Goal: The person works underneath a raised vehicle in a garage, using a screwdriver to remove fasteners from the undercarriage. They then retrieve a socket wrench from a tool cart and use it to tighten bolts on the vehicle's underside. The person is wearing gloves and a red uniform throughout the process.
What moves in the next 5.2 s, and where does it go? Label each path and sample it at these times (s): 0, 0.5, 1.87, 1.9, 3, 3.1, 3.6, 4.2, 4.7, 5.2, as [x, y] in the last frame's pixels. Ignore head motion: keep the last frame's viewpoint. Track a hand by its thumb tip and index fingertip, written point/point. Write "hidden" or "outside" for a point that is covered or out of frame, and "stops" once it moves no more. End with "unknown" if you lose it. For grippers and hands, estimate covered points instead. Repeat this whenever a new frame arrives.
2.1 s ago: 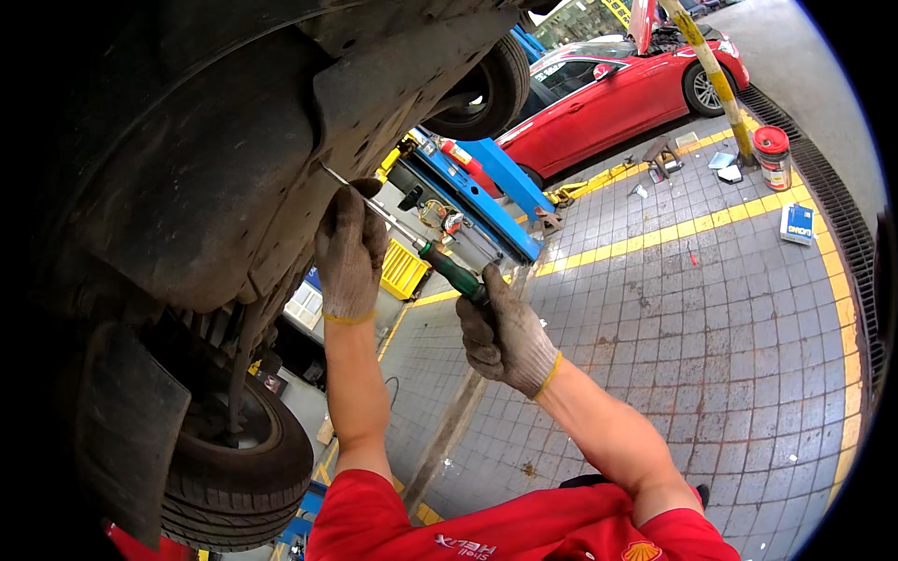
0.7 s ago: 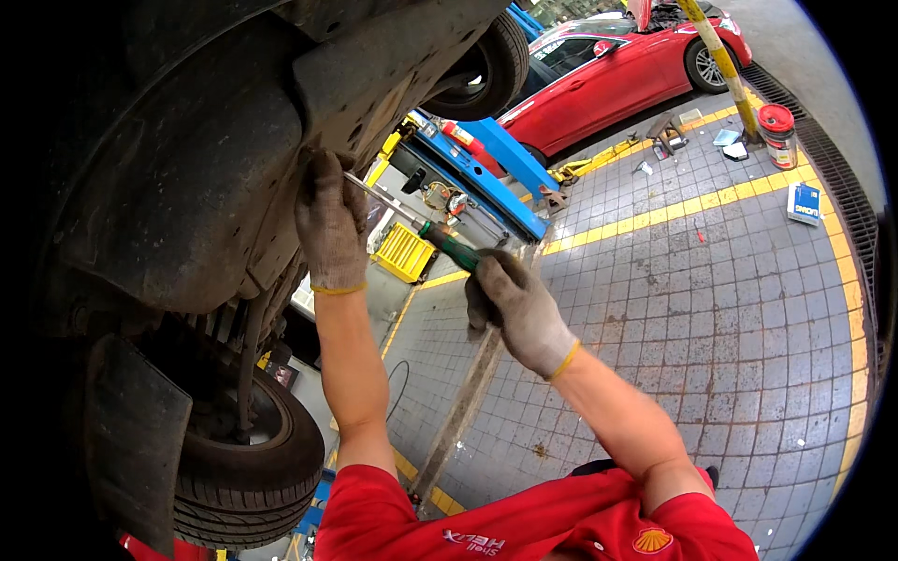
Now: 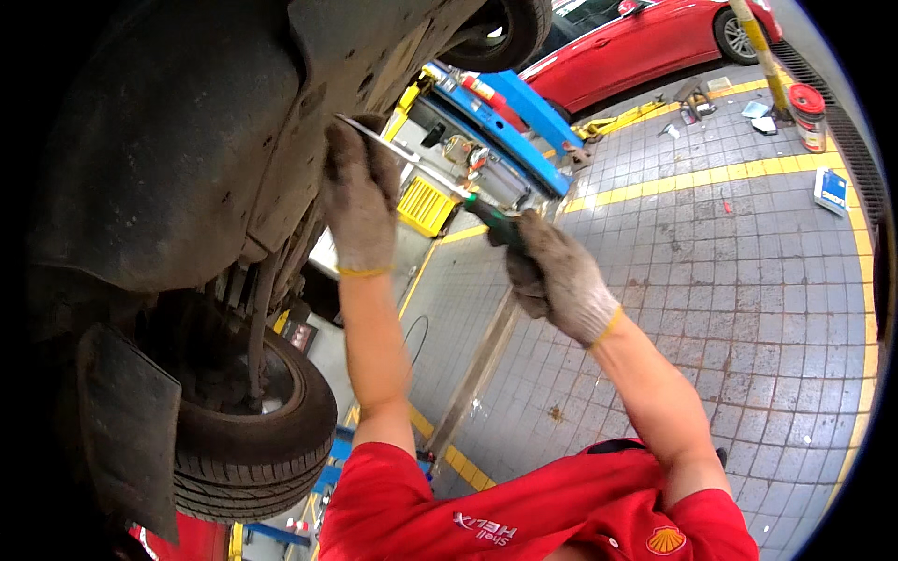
green and black screwdriver: [463, 195] [578, 316] [546, 365] [534, 359] [362, 279] [363, 279] [363, 276] [362, 278] stops
left hand: [348, 130]/[374, 152] [525, 318]/[530, 313] [436, 317]/[460, 322] [422, 312]/[448, 316] [259, 222]/[282, 211] [259, 224]/[283, 212] [260, 224]/[280, 209] [284, 235]/[299, 236] [275, 226]/[288, 227] [267, 223]/[280, 246]
right hand: [533, 210]/[504, 240] [602, 342]/[593, 342] [578, 392]/[570, 365] [566, 390]/[559, 363] [388, 314]/[391, 284] [388, 313]/[391, 283] [393, 300]/[400, 294] [400, 286]/[393, 308] [410, 332]/[406, 303] [413, 304]/[403, 305]

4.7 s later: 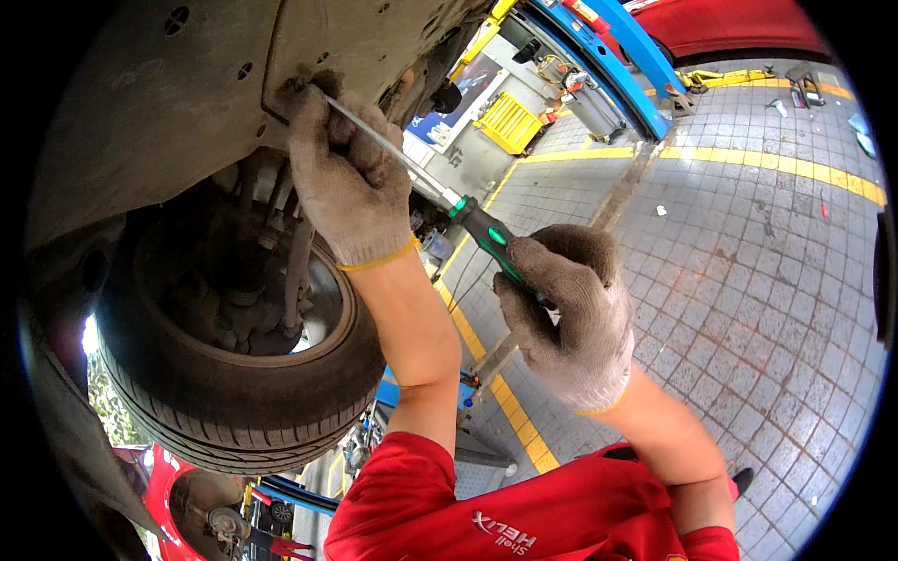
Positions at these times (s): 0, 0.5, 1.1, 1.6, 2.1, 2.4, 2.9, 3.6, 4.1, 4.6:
green and black screwdriver: [449, 199] [445, 199] [459, 181] [456, 172] [454, 173] [451, 173] [444, 180] [436, 184] stops
small metal screw: [307, 87] hidden hidden hidden [295, 84] [287, 85] [292, 82] [289, 78] [290, 82] [291, 89]
left hand: [310, 101]/[332, 103] [299, 99]/[319, 133] [303, 91]/[323, 132] [297, 91]/[320, 122] [320, 102]/[352, 120] [354, 119]/[386, 134] [340, 118]/[380, 122] [322, 115]/[377, 123] [308, 113]/[358, 118] [314, 118]/[354, 119]
right hand: [515, 287]/[522, 243] [533, 248]/[510, 241] [538, 257]/[544, 225] [560, 245]/[550, 248] [582, 207]/[541, 231] [548, 247]/[555, 211] [570, 233]/[533, 249] [543, 234]/[508, 215] [502, 243]/[502, 209] [521, 201]/[496, 242]

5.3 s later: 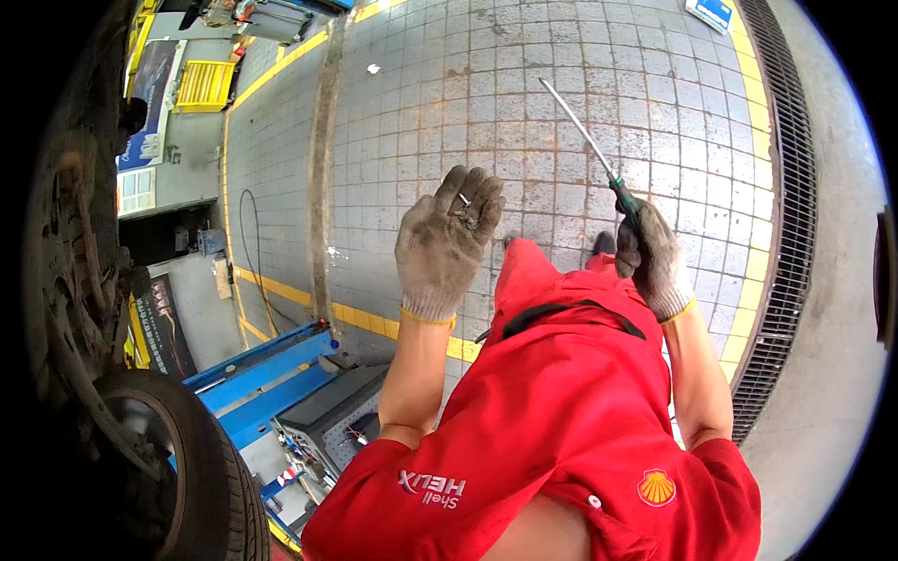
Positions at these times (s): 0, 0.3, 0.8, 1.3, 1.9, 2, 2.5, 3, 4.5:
green and black screwdriver: [612, 175] [612, 145] [553, 24] outside outside outside outside outside hidden
small metal screw: [464, 201] [489, 157] outside outside outside outside hidden outside hidden
left hand: [420, 195]/[460, 171] [471, 164]/[489, 127] outside outside unknown
right hand: [642, 204]/[618, 206] [650, 178]/[621, 178] [597, 31]/[576, 41] outside outside outside outside outside unknown

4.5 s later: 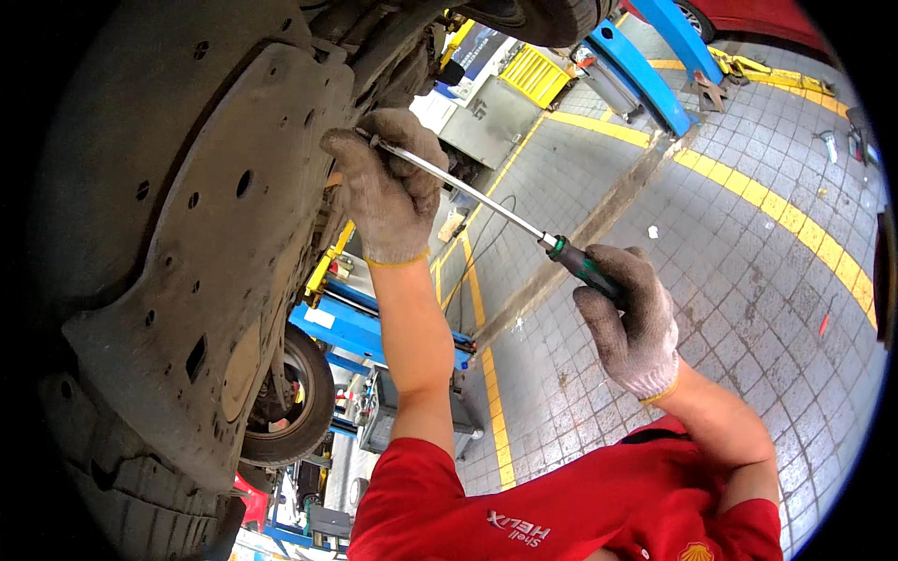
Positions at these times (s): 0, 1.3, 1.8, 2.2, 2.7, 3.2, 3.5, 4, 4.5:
green and black screwdriver: [546, 240] [450, 146] [448, 152] [446, 142] [436, 141] [438, 133] [439, 126] [422, 149] [420, 153]
small metal screw: [370, 137] [277, 72] [274, 67] [274, 72] [273, 68] [277, 59] [270, 71] stops
left hand: [327, 154]/[409, 132] [262, 85]/[314, 69] [262, 86]/[310, 62] [268, 79]/[308, 108] [328, 90]/[375, 79] [335, 82]/[364, 105] [328, 77]/[360, 110] [319, 77]/[364, 92] [301, 80]/[349, 92]
right hand: [582, 297]/[592, 256] [507, 203]/[511, 167] [532, 162]/[498, 198] [534, 151]/[513, 184] [513, 144]/[492, 201] [563, 163]/[521, 214] [572, 155]/[531, 234] [556, 171]/[516, 227] [539, 180]/[488, 194]

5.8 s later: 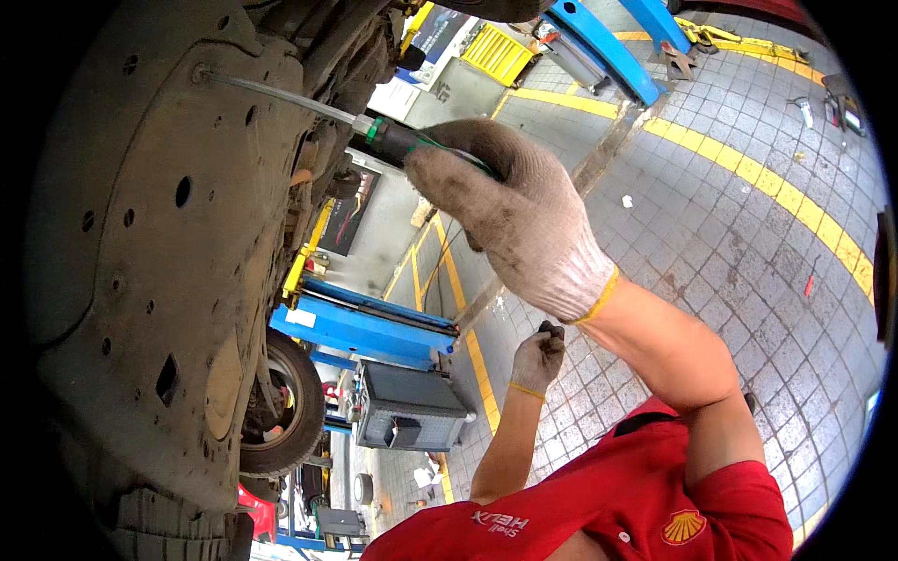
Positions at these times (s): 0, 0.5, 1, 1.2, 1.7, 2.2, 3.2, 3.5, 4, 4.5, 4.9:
green and black screwdriver: [362, 125] [567, 256] [600, 342] [593, 341] [586, 345] [417, 372] [321, 358] [314, 379] [319, 369] [322, 363] [319, 361]
small metal screw: hidden hidden [490, 306] [487, 305] [470, 316] [230, 267] [156, 221] [157, 219] [141, 257] stops
left hand: [546, 324]/[548, 319] [518, 315]/[534, 317] [476, 307]/[495, 295] [468, 309]/[488, 295] [456, 315]/[480, 304] [206, 337]/[213, 290] [127, 315]/[126, 266] [128, 317]/[127, 272] [166, 329]/[185, 271] [166, 330]/[186, 281] [161, 322]/[191, 273]
right hand: [418, 164]/[427, 159] [596, 284]/[591, 282] [627, 361]/[627, 354] [621, 359]/[621, 349] [618, 366]/[620, 342] [487, 397]/[481, 357] [400, 386]/[406, 343] [399, 408]/[399, 392] [405, 394]/[406, 415] [479, 411]/[468, 381] [463, 420]/[463, 381]

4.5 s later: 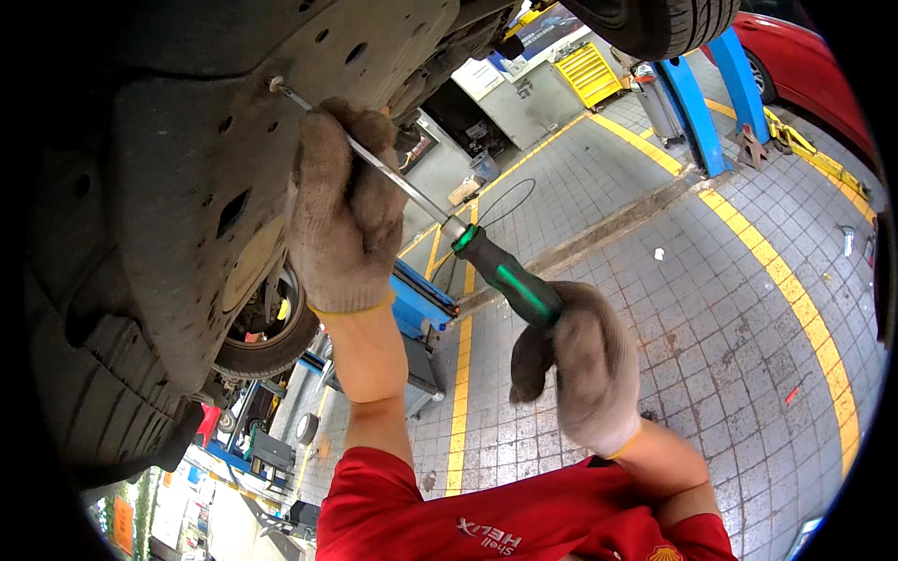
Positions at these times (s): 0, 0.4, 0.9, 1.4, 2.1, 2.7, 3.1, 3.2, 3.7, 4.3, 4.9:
green and black screwdriver: [453, 227] [452, 224] [447, 221] [429, 226] [428, 225] [444, 213] [437, 222] [433, 222] [421, 216] [619, 295] [611, 327]
small metal screw: [276, 84] [280, 81] [273, 84] [268, 91] [266, 93] [260, 85] [262, 84] [262, 88] [255, 89] [226, 89] hidden
left hand: [311, 136]/[362, 105] [303, 130]/[357, 106] [309, 124]/[356, 106] [294, 129]/[341, 116] [320, 145]/[360, 128] [466, 268]/[494, 253] [373, 196]/[394, 160] [360, 181]/[403, 165] [350, 178]/[387, 155] [517, 251]/[524, 235] [500, 236]/[511, 219]
right hand: [549, 325]/[537, 305] [541, 324]/[537, 300] [562, 305]/[540, 292] [520, 302]/[504, 269] [513, 288]/[501, 248] [509, 281]/[499, 263] [513, 266]/[511, 261] [495, 284]/[513, 242] [473, 284]/[468, 244] [638, 324]/[631, 317] [633, 351]/[629, 339]

